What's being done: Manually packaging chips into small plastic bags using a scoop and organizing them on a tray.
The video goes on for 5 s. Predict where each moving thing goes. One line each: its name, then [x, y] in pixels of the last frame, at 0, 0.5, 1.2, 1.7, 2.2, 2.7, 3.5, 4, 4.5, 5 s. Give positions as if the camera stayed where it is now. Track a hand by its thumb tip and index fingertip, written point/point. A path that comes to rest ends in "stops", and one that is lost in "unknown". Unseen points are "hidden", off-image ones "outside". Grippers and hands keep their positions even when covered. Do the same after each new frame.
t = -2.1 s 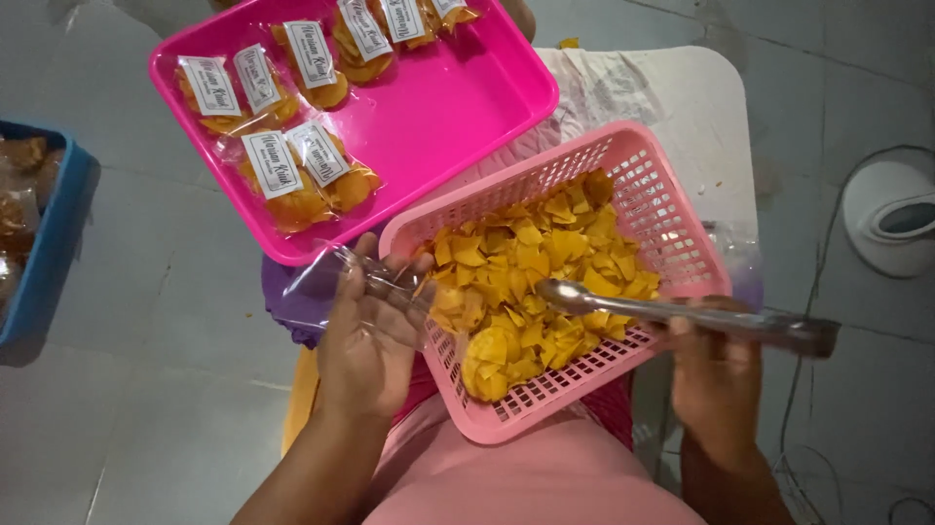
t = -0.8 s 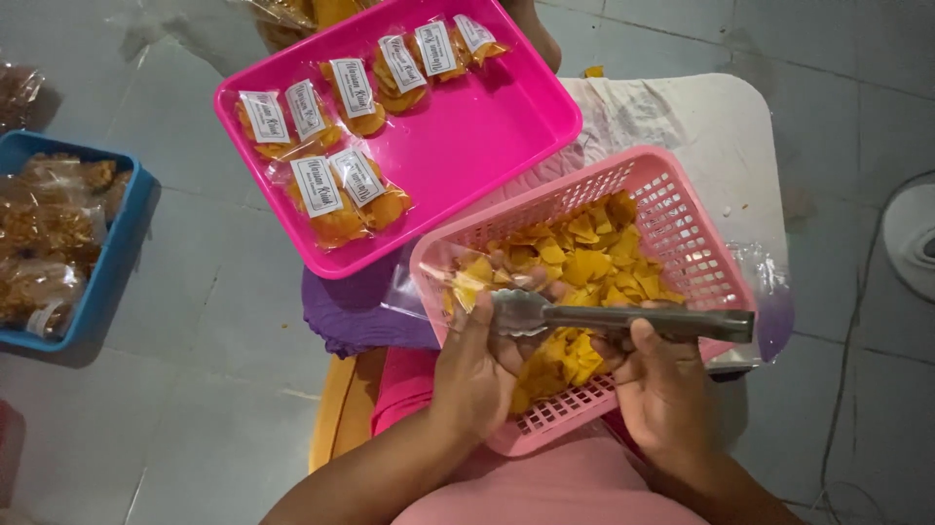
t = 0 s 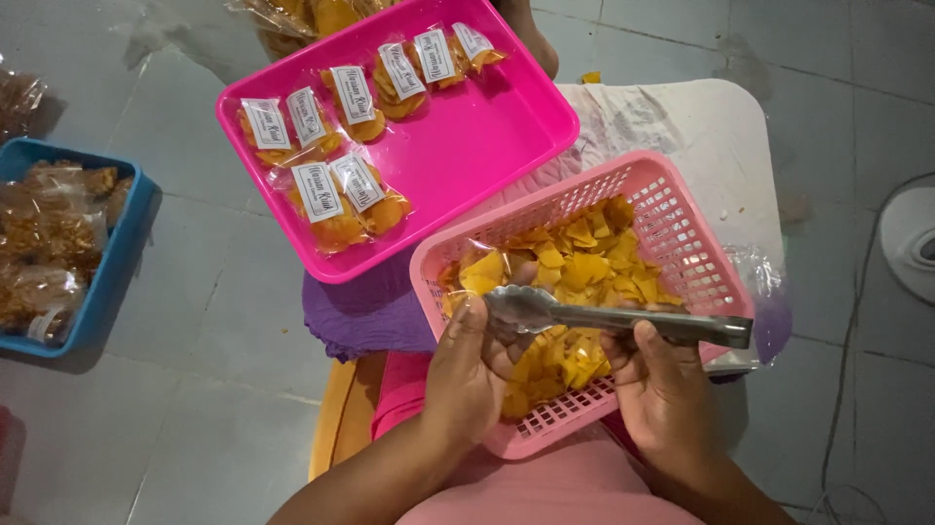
metal tongs: [618, 319] [631, 315] [656, 382] [621, 402] [667, 369] [718, 326] [736, 310] [708, 298] [682, 303] [655, 318]
small clear plastic bag: [519, 299] [516, 289] [445, 260] [445, 264] [448, 265] [455, 266] [503, 285] [503, 286] [516, 289] [503, 279]
pointed yellow chip: [484, 273] [476, 270] [390, 251] [390, 256] [393, 257] [399, 257] [451, 275] [453, 272] [464, 264] [455, 259]
round yellow chip: hidden hidden hidden hidden hidden hidden [571, 309] [556, 301] [540, 312] [514, 287]
left hand: [473, 300]/[522, 300] [474, 301]/[516, 290] [391, 274]/[412, 236] [390, 279]/[422, 265] [395, 280]/[417, 239] [400, 283]/[432, 256] [447, 302]/[476, 288] [457, 298]/[482, 265] [475, 297]/[492, 270] [511, 311]/[511, 295]
right hand: [641, 332]/[642, 312] [682, 330]/[670, 299] [657, 407]/[671, 378] [623, 438]/[634, 408] [662, 389]/[684, 365] [752, 339]/[767, 319] [796, 315]/[784, 288] [771, 296]/[748, 279] [739, 300]/[725, 277] [703, 328]/[698, 306]

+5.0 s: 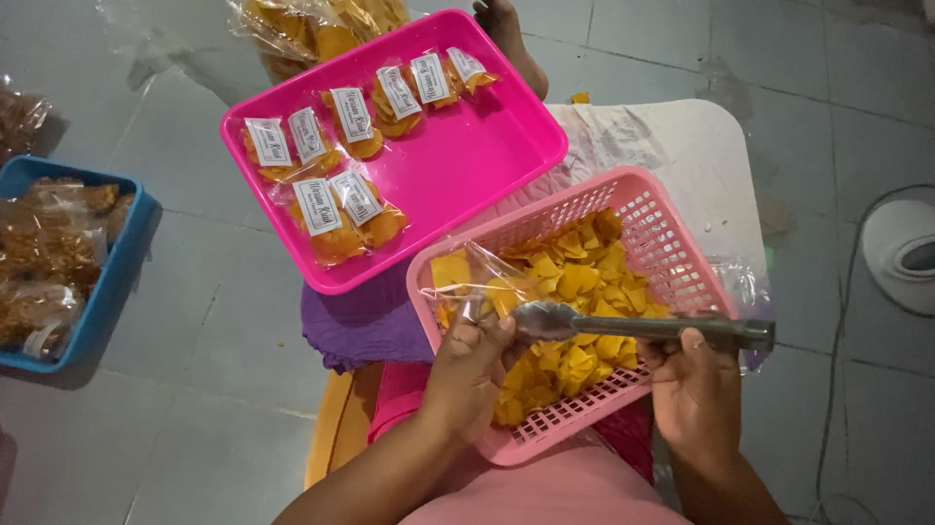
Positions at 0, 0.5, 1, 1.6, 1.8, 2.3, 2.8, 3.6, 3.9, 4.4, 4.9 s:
metal tongs: [643, 328] [654, 323] [744, 335] [739, 338] [782, 319] [734, 260] [701, 236] [695, 356] [629, 371] [685, 296] [663, 255]
small clear plastic bag: [497, 292] [513, 299] [539, 321] [537, 322] [484, 275] [486, 279] stops
pointed yellow chip: [450, 273] [466, 293] hidden hidden hidden hidden hidden hidden hidden hidden hidden
round yellow chip: [507, 299] [523, 303] [529, 321] [527, 319] [467, 283] [467, 286] [468, 288] [463, 287] [466, 289] stops
left hand: [504, 323]/[505, 307] [511, 356]/[507, 315] [468, 303]/[494, 270] [479, 305]/[515, 277] [407, 286]/[433, 249] [415, 289]/[437, 247] [410, 290]/[434, 255] stops
right hand: [689, 337]/[683, 316] [711, 334]/[697, 314] [796, 351]/[820, 308] [774, 350]/[805, 315] [895, 380]/[927, 334] [756, 269]/[793, 253] [730, 241]/[743, 231] [693, 385]/[714, 359] [625, 402]/[647, 393] [704, 305]/[732, 292] [702, 252]/[710, 243]

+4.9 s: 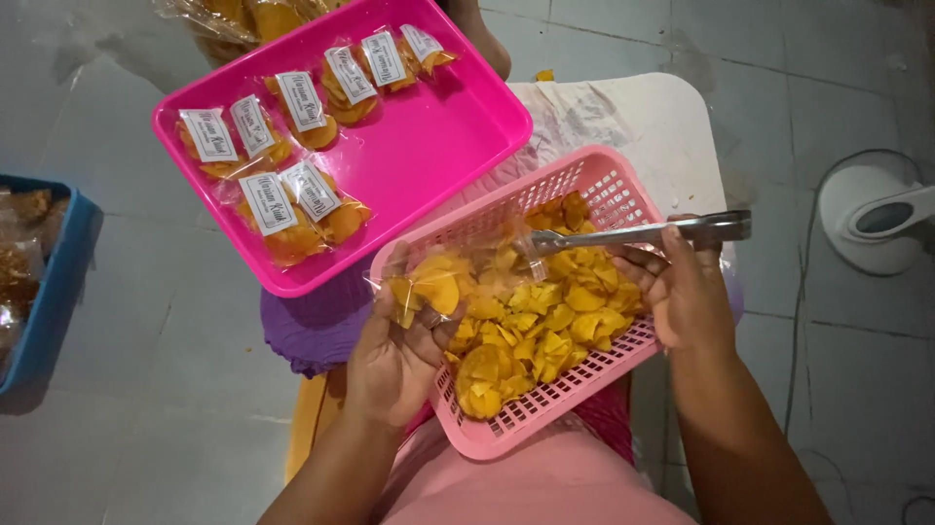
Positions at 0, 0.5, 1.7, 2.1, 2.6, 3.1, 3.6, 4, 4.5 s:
metal tongs: [634, 235] [620, 232] [703, 213] [733, 214] [670, 232] [627, 194] [599, 191] [659, 204] [728, 154]
small clear plastic bag: [459, 274] [462, 272] [475, 295] [478, 282] [435, 265] [434, 269] [440, 267] [434, 264] [476, 275]
round yellow chip: [438, 283] [444, 281] [462, 301] [450, 292] [411, 272] [410, 278] [414, 276] [410, 277] [443, 289]
left hand: [382, 288]/[403, 246] [385, 288]/[408, 243] [415, 298]/[442, 254] [408, 302]/[427, 283] [369, 286]/[396, 263] [370, 292]/[388, 280] [375, 298]/[396, 265] [370, 287]/[393, 248] [400, 298]/[424, 257]
right hand: [672, 231]/[680, 221] [629, 229]/[647, 222] [723, 214]/[718, 187] [768, 221]/[776, 184] [685, 237]/[691, 215] [634, 205]/[641, 178] [599, 200]/[603, 188] [690, 197]/[684, 190] [753, 152]/[746, 132]

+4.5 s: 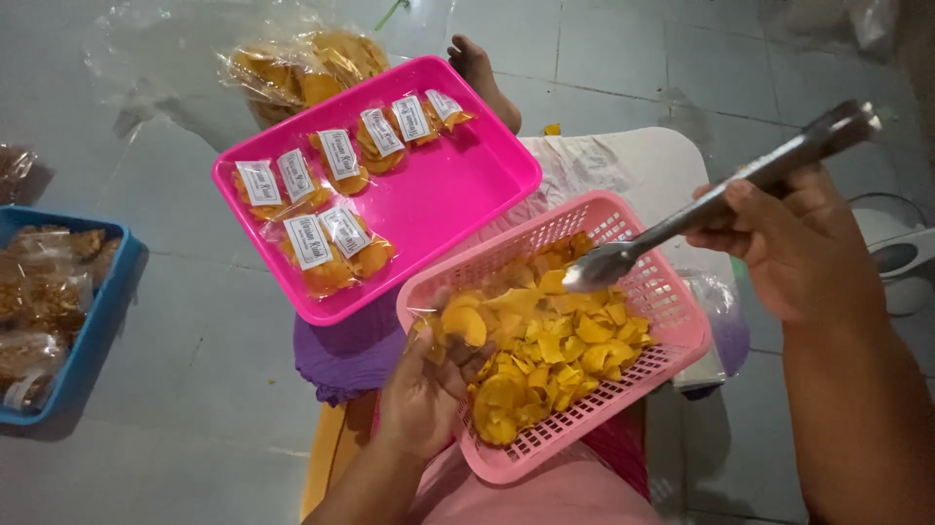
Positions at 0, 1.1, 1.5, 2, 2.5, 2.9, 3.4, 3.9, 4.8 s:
metal tongs: [719, 200] [714, 307] [576, 367] [576, 367] [576, 367] [576, 367] [576, 367] [624, 333] [615, 317]
small clear plastic bag: [494, 308] [503, 310] [504, 317] [572, 343] [559, 331] [555, 342] [467, 299] [447, 295] [463, 303]
left hand: [425, 328]/[446, 292] [431, 329]/[453, 318] [445, 326]/[456, 331] [452, 330]/[503, 294] [509, 352]/[515, 313] [517, 356]/[523, 320] [429, 324]/[450, 318] [411, 329]/[429, 320] [417, 335]/[444, 305]
right hand: [741, 198]/[734, 181] [702, 323]/[704, 305] [646, 391]/[604, 377] [621, 349]/[627, 335] [608, 335]/[622, 301] [614, 368]/[609, 358] [642, 418]/[586, 419] [650, 383]/[643, 354] [652, 320]/[652, 310]

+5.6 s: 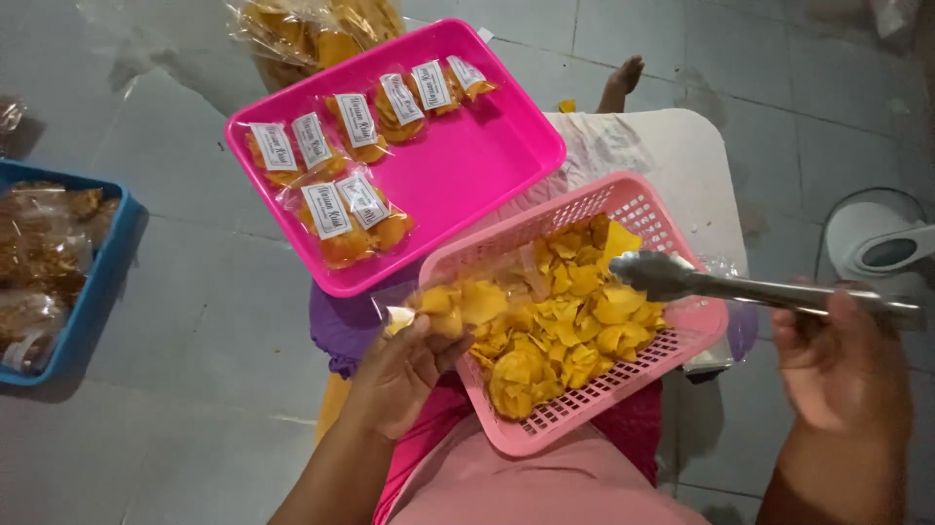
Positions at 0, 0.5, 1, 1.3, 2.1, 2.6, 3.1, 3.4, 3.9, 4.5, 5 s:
metal tongs: [764, 293] [709, 300] [743, 328] [783, 347] [765, 295] [815, 287] [567, 347] stops
small clear plastic bag: [463, 299] [492, 297] [497, 306] [507, 320] [519, 316] [515, 294] [491, 297] [552, 344] [509, 307] [549, 322] [536, 313]
bright yellow chip: [619, 245] [587, 209] [578, 254] [604, 279] [533, 323] [521, 292] [501, 300] [553, 337] [509, 299] [542, 309] [522, 305]
left hand: [420, 323]/[434, 307] [449, 322]/[461, 324] [461, 330]/[476, 336] [470, 341]/[490, 325] [491, 330]/[504, 325] [464, 320]/[481, 309] [443, 318]/[460, 299] [507, 350]/[528, 335] [472, 325]/[486, 302] [503, 330]/[521, 312] [482, 336]/[504, 323]
right hand: [840, 302]/[823, 292] [770, 333]/[772, 324] [812, 350]/[828, 329] [857, 363]/[877, 340] [815, 300]/[853, 256] outside [629, 389]/[601, 370] [696, 397]/[724, 345] [730, 226]/[727, 209] [663, 247]/[655, 222] [679, 241]/[668, 217]

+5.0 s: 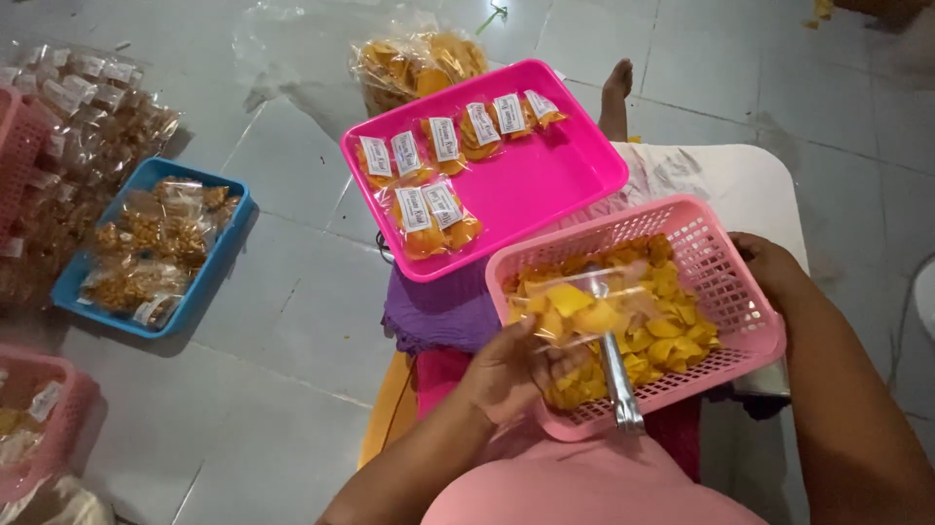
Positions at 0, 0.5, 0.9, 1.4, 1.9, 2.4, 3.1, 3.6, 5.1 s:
small clear plastic bag: [581, 309] [510, 282] [497, 280] [487, 293] [503, 307] [526, 328] [539, 332] [545, 335] [559, 334]
white printed paper label: hidden hidden [737, 241] [705, 262] [606, 295] [582, 335] [581, 337] [580, 343] [570, 342]
bright yellow chip: [568, 300] [502, 272] [491, 273] [490, 285] [504, 303] [536, 322] [545, 325] hidden hidden
left hand: [529, 325]/[550, 317] [469, 299]/[493, 291] [459, 301]/[482, 300] [461, 316]/[474, 274] [471, 325]/[484, 284] [501, 340]/[510, 300] [512, 342]/[521, 308] [515, 338]/[528, 304] [531, 345]/[532, 305]
right hand: [729, 267]/[719, 244] [741, 252]/[725, 247] [744, 263]/[746, 250] [730, 276]/[712, 269] [628, 293]/[622, 279] [604, 327]/[600, 329] [618, 327]/[608, 351] [599, 351]/[595, 347] [600, 349]/[614, 325]

